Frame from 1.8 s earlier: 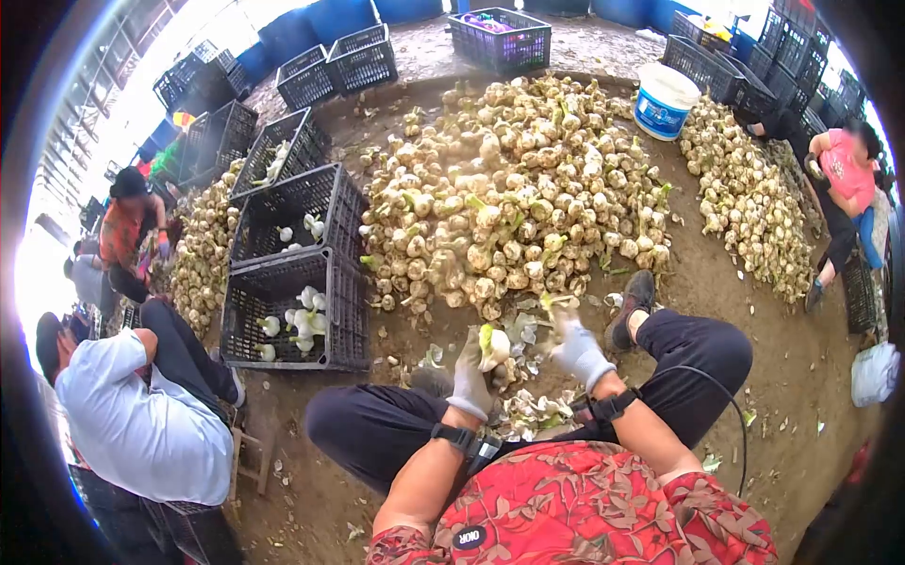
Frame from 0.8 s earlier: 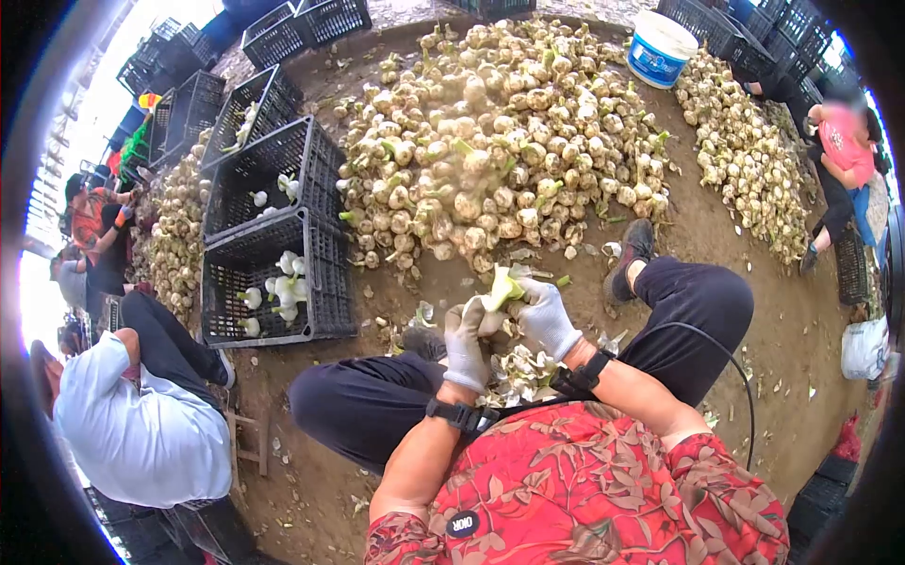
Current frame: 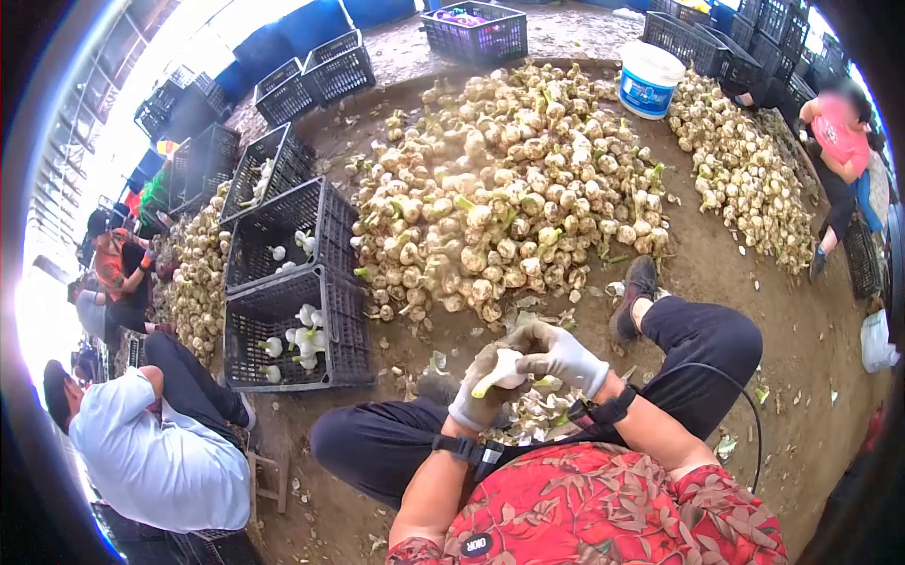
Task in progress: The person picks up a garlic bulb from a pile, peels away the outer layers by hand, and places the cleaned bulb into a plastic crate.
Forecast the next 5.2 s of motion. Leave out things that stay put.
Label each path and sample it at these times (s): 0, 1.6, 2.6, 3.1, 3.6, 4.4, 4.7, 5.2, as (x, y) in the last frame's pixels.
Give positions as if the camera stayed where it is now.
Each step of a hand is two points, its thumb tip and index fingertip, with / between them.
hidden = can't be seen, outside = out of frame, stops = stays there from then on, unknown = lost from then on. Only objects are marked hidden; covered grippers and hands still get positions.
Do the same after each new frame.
garlic bulb with green stem: (505, 370) (522, 384) (440, 311) hidden hidden hidden hidden hidden
left hand: (483, 347)/(511, 349) (518, 367)/(520, 351) (531, 385)/(522, 359) (455, 496)/(461, 479) (475, 555)/(497, 537) outside/(480, 537) (440, 528)/(457, 507) (486, 504)/(493, 483)
right hand: (519, 359)/(512, 339) (520, 345)/(510, 338) (449, 285)/(443, 287) (549, 441)/(546, 432) (577, 469)/(571, 470) (506, 504)/(500, 498) (494, 496)/(477, 493) (444, 428)/(433, 427)

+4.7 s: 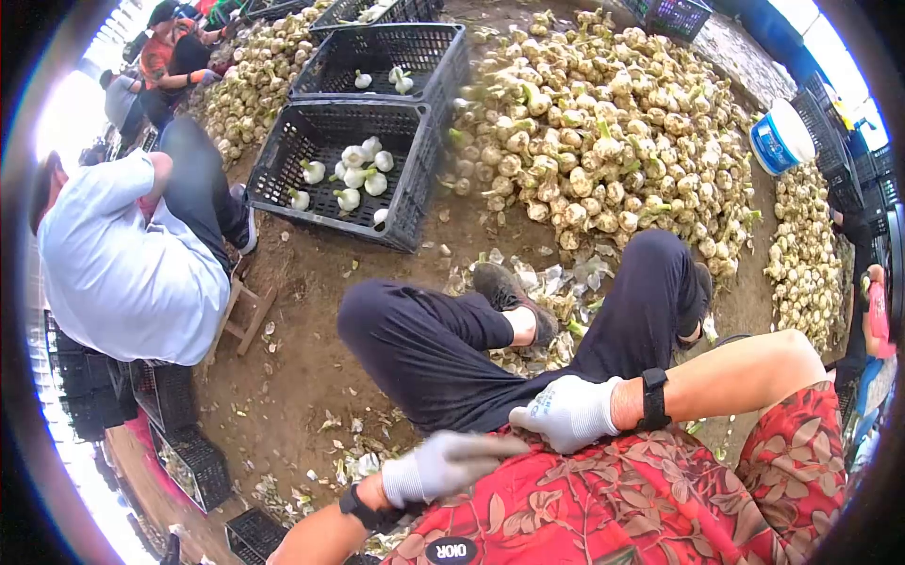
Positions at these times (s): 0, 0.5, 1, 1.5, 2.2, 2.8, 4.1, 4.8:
left hand: (493, 462)/(516, 440) (524, 442)/(532, 420) (531, 416)/(512, 380) (526, 422)/(537, 385) (502, 469)/(510, 441) (439, 521)/(443, 511) (653, 405)/(658, 402) (710, 372)/(713, 367)
right hand: (549, 439)/(527, 428) (555, 347)/(539, 341) (548, 426)/(516, 401) (574, 408)/(572, 385) (550, 333)/(552, 321) (539, 365)/(536, 359) (643, 503)/(640, 479) (661, 485)/(668, 456)

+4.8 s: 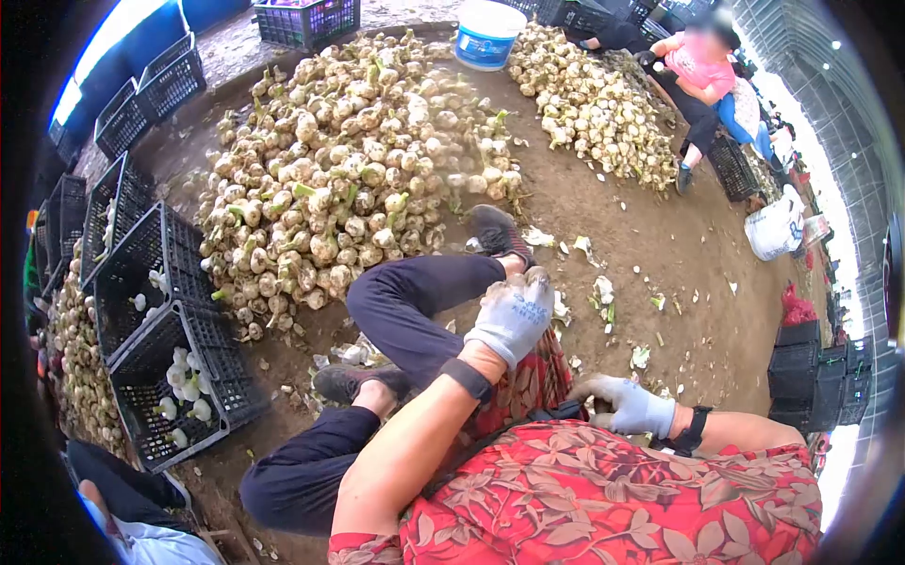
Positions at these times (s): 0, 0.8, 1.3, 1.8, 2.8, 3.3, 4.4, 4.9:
garlic bulb with green stem: hidden hidden hidden (314, 194) (412, 320) (389, 322) (402, 388) (366, 327)
left hand: (534, 306)/(533, 299) (531, 291)/(526, 285) (433, 262)/(423, 247) (177, 274)/(178, 262) (442, 334)/(395, 304) (405, 328)/(365, 313) (370, 373)/(400, 356) (355, 339)/(343, 313)
right hand: (590, 422)/(572, 396) (649, 457)/(634, 460) (573, 372)/(562, 377) (318, 206)/(322, 183) (424, 306)/(403, 306) (428, 310)/(406, 299) (426, 271)/(421, 264) (376, 323)/(374, 313)

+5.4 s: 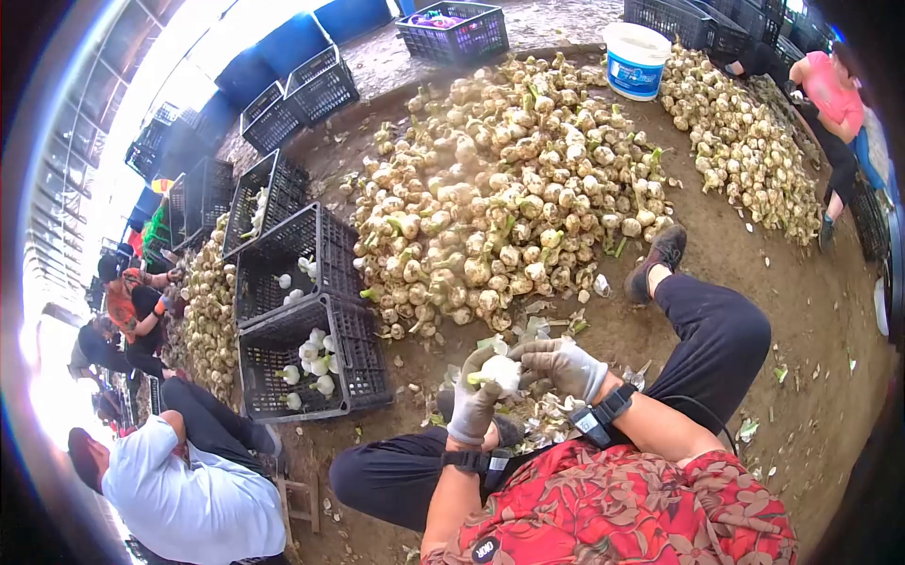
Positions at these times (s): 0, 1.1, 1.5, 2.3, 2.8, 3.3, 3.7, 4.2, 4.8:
garlic bulb with green stem: (498, 374) (483, 387) (485, 388) (472, 403) (320, 349) hidden hidden hidden hidden
garlic bulb with green stem: hidden hidden hidden hidden hidden (468, 268) (494, 348) (458, 408) (485, 363)
left hand: (496, 384)/(493, 350) (482, 387)/(480, 361) (459, 374)/(477, 363) (449, 381)/(468, 375) (378, 309)/(384, 303) (485, 265)/(464, 264) (510, 358)/(484, 325) (471, 418)/(446, 385) (502, 399)/(471, 353)
right hand: (525, 357)/(511, 356) (505, 377)/(505, 369) (541, 352)/(534, 336) (501, 385)/(488, 369) (532, 344)/(529, 341) (539, 323)/(536, 320) (496, 334)/(487, 331) (485, 372)/(473, 374) (500, 384)/(487, 386)

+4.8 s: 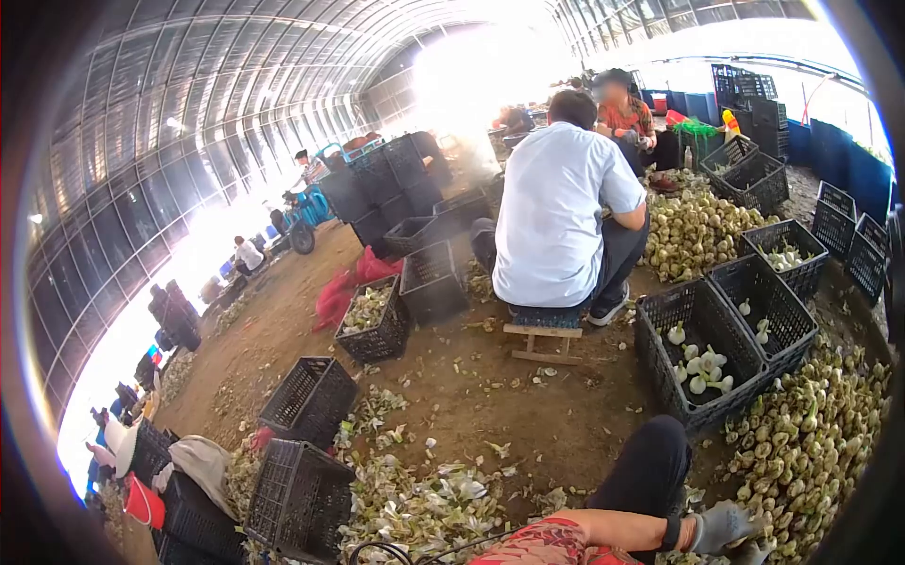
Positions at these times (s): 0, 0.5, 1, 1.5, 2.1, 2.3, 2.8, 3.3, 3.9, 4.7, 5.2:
garlic bulb with green stem: (758, 528) (748, 526) (772, 531) (771, 524) (773, 523) (766, 527) (763, 534) (775, 522) (779, 512) (760, 528) (753, 540)
left hand: (717, 547)/(760, 515) (746, 539)/(771, 506) (763, 551)/(791, 511) (788, 497)/(777, 529) (772, 530)/(782, 509) (761, 539)/(783, 507) (752, 549)/(788, 513) (789, 496)/(782, 523) (772, 528)/(794, 489) (780, 506)/(778, 521) (771, 530)/(772, 531)
right hand: (748, 543)/(748, 535) (760, 532)/(759, 525) (777, 548)/(777, 538) (778, 537)/(777, 529) (793, 530)/(788, 526) (786, 530)/(778, 529) (780, 537)/(777, 532) (775, 543)/(778, 532) (766, 539)/(773, 532) (747, 559)/(760, 550) (772, 547)/(772, 545)

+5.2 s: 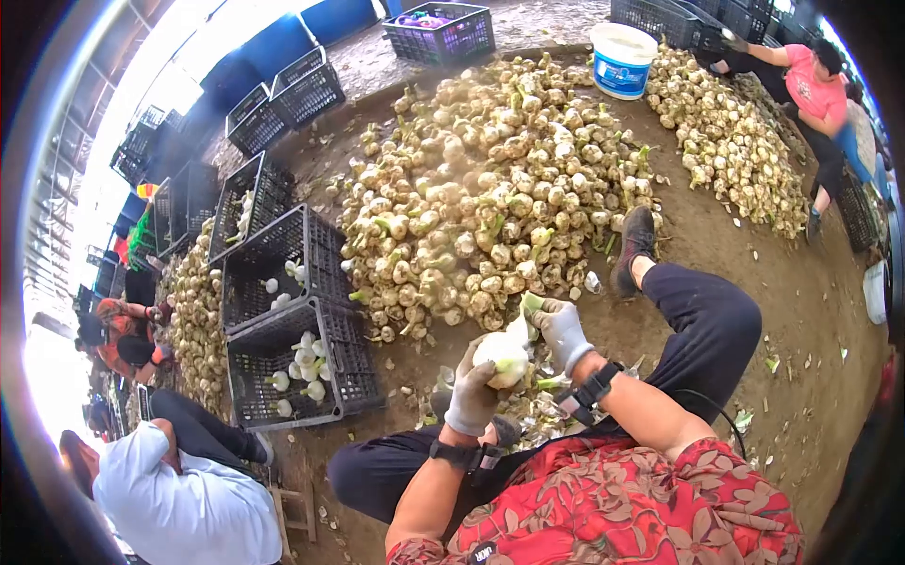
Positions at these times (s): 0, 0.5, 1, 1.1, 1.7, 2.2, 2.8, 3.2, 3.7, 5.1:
garlic bulb with green stem: (501, 359) (489, 352) (487, 362) (488, 357) (514, 380) (498, 375) (517, 390) (509, 386) (520, 385) (284, 358)
left hand: (487, 360)/(496, 335) (460, 346)/(488, 333) (450, 345)/(484, 340) (448, 348)/(480, 337) (471, 355)/(506, 360) (454, 351)/(492, 349) (473, 366)/(500, 338) (473, 361)/(492, 342) (489, 370)/(493, 336) (514, 380)/(495, 360)
right hand: (525, 308)/(521, 306) (510, 347)/(512, 324) (504, 343)/(492, 339) (502, 351)/(494, 339) (515, 332)/(503, 300) (499, 352)/(488, 346) (514, 344)/(513, 333) (498, 364)/(498, 360) (502, 354)/(499, 348) (409, 298)/(401, 278)

